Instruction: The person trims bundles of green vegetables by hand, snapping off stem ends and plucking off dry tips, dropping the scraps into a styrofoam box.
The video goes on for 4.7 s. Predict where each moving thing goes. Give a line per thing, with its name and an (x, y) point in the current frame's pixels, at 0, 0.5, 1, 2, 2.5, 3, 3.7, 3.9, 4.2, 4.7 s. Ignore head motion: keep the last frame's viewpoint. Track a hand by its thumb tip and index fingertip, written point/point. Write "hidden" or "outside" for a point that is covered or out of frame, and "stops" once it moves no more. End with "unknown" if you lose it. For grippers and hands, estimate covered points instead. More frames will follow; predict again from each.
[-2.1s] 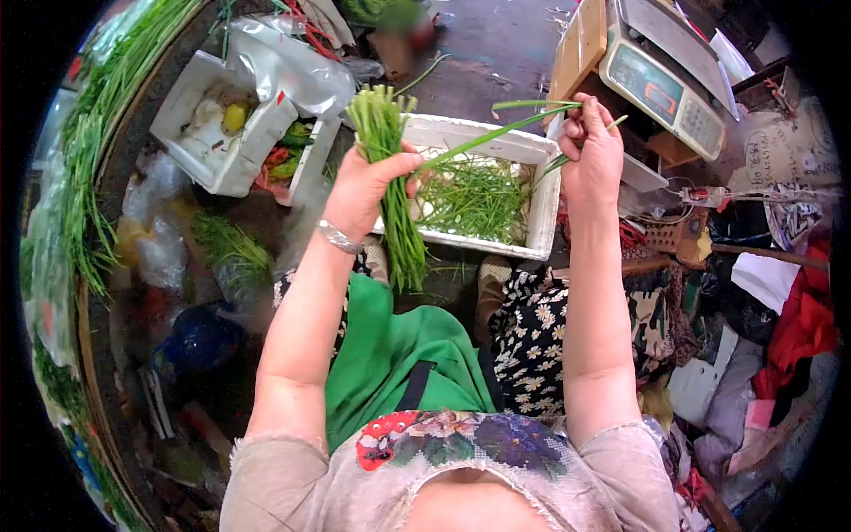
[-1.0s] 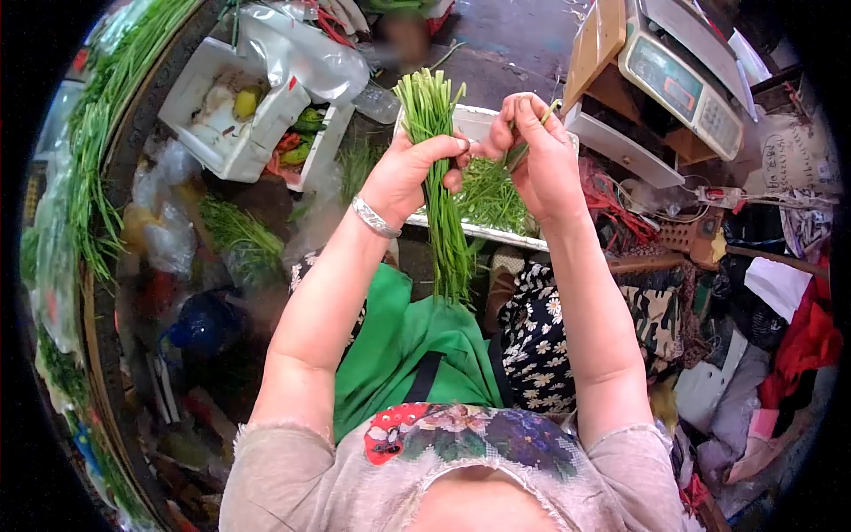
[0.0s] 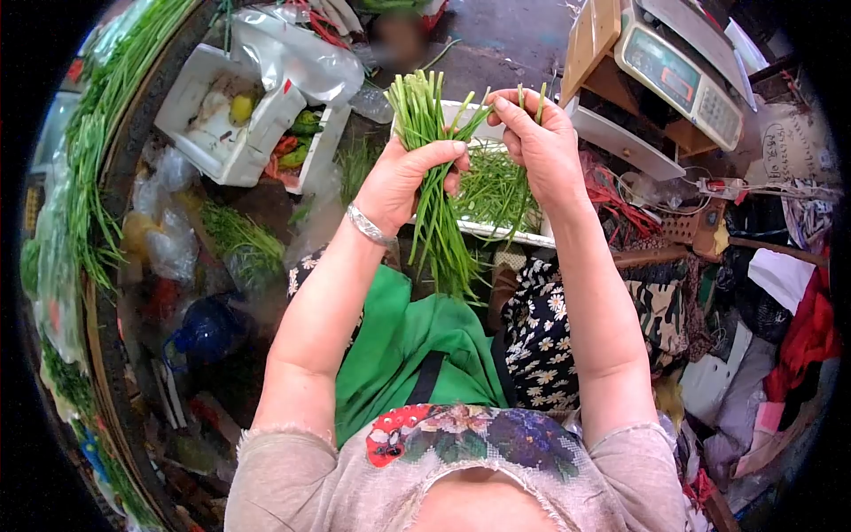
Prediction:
bunch of green chives: (433, 184) (432, 179) (429, 176) (417, 180) (432, 186) (442, 194) (423, 185) (422, 185) (436, 193) (406, 183)
bunch of green chives: (521, 160) (513, 163) (511, 162) (546, 153) (527, 157) (509, 178) (542, 148) (551, 155) (513, 177) (555, 153)
left hand: (459, 141)/(459, 139) (455, 137)/(452, 131) (459, 137)/(456, 132) (445, 142)/(442, 137) (452, 147)/(461, 141) (474, 169)/(476, 166) (442, 144)/(445, 141) (438, 142)/(445, 143) (460, 154)/(463, 147) (431, 141)/(424, 137)
right hand: (500, 101)/(494, 102) (502, 101)/(489, 106) (510, 96)/(502, 111) (522, 93)/(525, 103) (528, 81)/(515, 106) (472, 114)/(470, 119) (573, 75)/(558, 93) (557, 76)/(552, 93) (481, 106)/(480, 117) (573, 81)/(561, 87)

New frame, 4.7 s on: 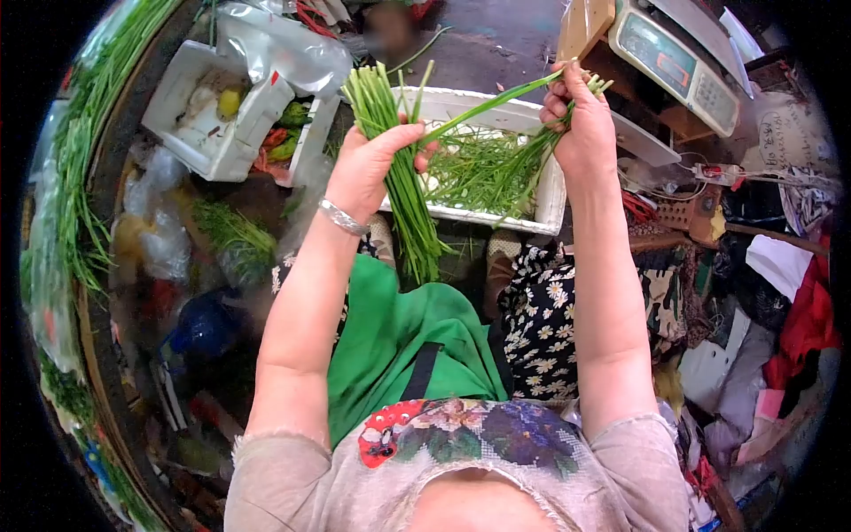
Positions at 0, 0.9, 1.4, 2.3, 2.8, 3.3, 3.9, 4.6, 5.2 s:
bunch of green chives: (398, 170) (415, 164) (428, 169) (361, 158) (423, 174) (364, 151) (416, 163) (432, 172) (407, 167)
bunch of green chives: (551, 137) (512, 152) (513, 151) (564, 130) (507, 162) (555, 139) (500, 156) (517, 158) (530, 147)
left hand: (422, 126)/(415, 122) (454, 136)/(454, 131) (460, 132)/(459, 130) (381, 112)/(379, 112) (456, 138)/(459, 136) (389, 115)/(388, 115) (450, 127)/(447, 125) (465, 142)/(467, 130) (433, 125)/(430, 122)
right hand: (569, 63)/(556, 70) (521, 72)/(507, 85) (524, 72)/(507, 86) (610, 64)/(592, 64) (474, 89)/(470, 94) (579, 61)/(572, 67) (481, 88)/(474, 95) (491, 83)/(486, 82) (532, 67)/(525, 76)

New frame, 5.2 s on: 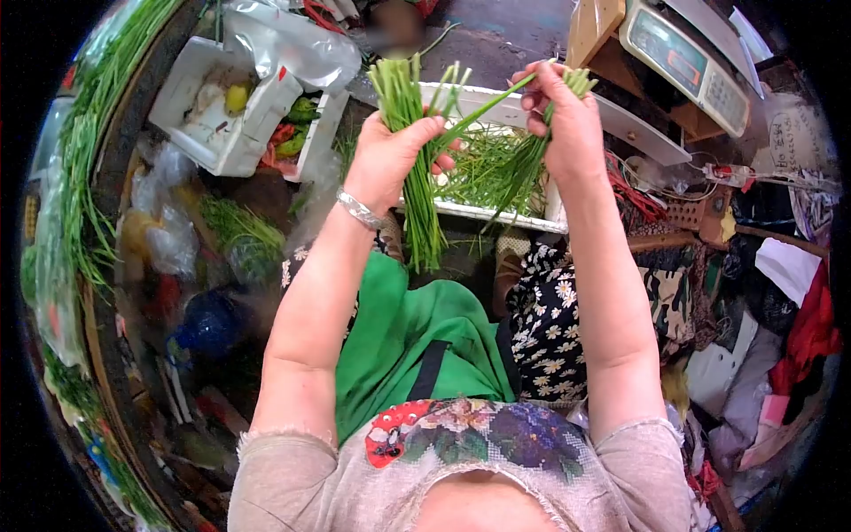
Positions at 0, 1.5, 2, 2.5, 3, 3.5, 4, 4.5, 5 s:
bunch of green chives: (415, 162) (356, 147) (428, 170) (361, 139) (423, 150) (412, 165) (429, 169) (340, 140) (424, 176)
bunch of green chives: (540, 144) (572, 133) (509, 152) (562, 139) (511, 154) (533, 149) (536, 151) (575, 136) (513, 160)
left hand: (442, 120)/(439, 117) (371, 98)/(371, 99) (462, 134)/(464, 128) (385, 104)/(383, 105) (466, 133)/(460, 129) (454, 125)/(453, 121) (463, 133)/(467, 128) (355, 95)/(356, 97) (461, 148)/(468, 129)
right hand: (542, 62)/(535, 71) (602, 56)/(587, 57) (478, 83)/(471, 90) (579, 55)/(572, 66) (470, 98)/(479, 101) (514, 77)/(505, 92) (517, 72)/(508, 77) (623, 60)/(606, 61) (486, 86)/(483, 94)

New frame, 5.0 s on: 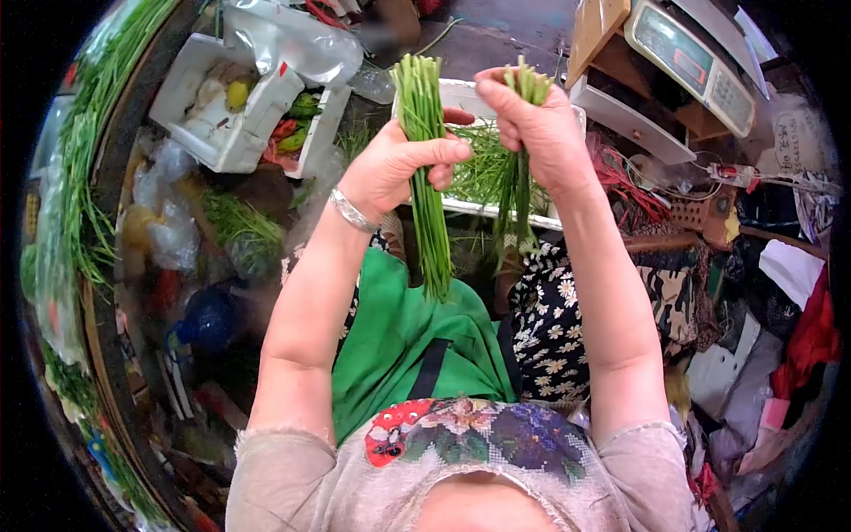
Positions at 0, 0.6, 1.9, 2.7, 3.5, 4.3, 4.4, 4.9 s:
bunch of green chives: (425, 173) (425, 163) (422, 162) (422, 166) (395, 154) (418, 163) (427, 167) (413, 164)
bunch of green chives: (516, 157) (525, 160) (522, 156) (516, 151) (549, 141) (519, 155) (510, 163) (541, 144)
left hand: (463, 145)/(470, 125) (453, 125)/(451, 120) (447, 122)/(451, 114) (458, 134)/(458, 129) (416, 110)/(417, 108) (450, 127)/(458, 119) (465, 131)/(471, 117) (444, 125)/(446, 122)
right hand: (488, 81)/(486, 89) (506, 77)/(500, 79) (492, 83)/(490, 89) (479, 84)/(477, 79) (542, 62)/(532, 69) (496, 70)/(494, 77) (473, 91)/(473, 94) (543, 56)/(534, 69)

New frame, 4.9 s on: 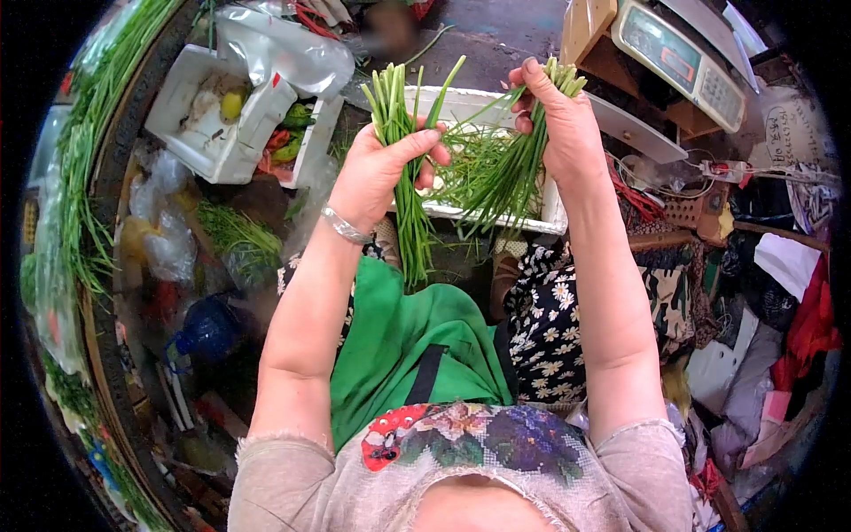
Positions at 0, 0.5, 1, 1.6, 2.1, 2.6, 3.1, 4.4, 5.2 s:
bunch of green chives: (404, 173) (404, 175) (394, 167) (400, 175) (420, 184) (402, 172) (343, 150) (408, 175) (354, 152)
bunch of green chives: (529, 149) (513, 155) (527, 150) (530, 141) (508, 165) (523, 155) (549, 137) (519, 159) (541, 137)
left hand: (434, 133)/(436, 130) (442, 143)/(441, 138) (425, 128)/(426, 133) (431, 134)/(436, 133) (452, 145)/(456, 134) (427, 125)/(430, 120) (357, 104)/(358, 101) (438, 128)/(445, 127) (378, 107)/(387, 111)
right hand: (529, 62)/(521, 75) (487, 78)/(481, 84) (526, 66)/(518, 79) (556, 55)/(546, 70) (463, 111)/(464, 108) (514, 73)/(514, 82) (577, 60)/(571, 67) (504, 75)/(510, 91) (550, 58)/(539, 63)

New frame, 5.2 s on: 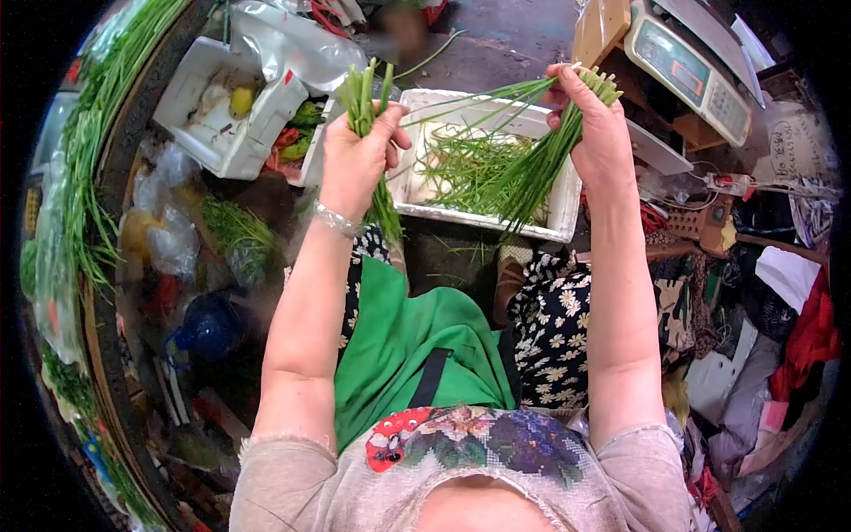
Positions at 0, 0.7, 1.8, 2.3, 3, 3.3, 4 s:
bunch of green chives: (371, 153) (436, 185) (443, 195) (421, 180) (434, 194) (435, 186) (373, 168)
bunch of green chives: (556, 146) (524, 174) (516, 180) (533, 149) (513, 183) (525, 177) (553, 143)
left hand: (397, 109)/(405, 113) (475, 151)/(482, 155) (486, 172)/(493, 170) (451, 140)/(455, 144) (484, 173)/(484, 172) (467, 141)/(479, 144) (384, 105)/(398, 114)
right hand: (568, 70)/(556, 73) (497, 99)/(490, 102) (476, 121)/(479, 123) (549, 73)/(533, 81) (468, 129)/(470, 132) (494, 105)/(501, 119) (625, 75)/(604, 73)

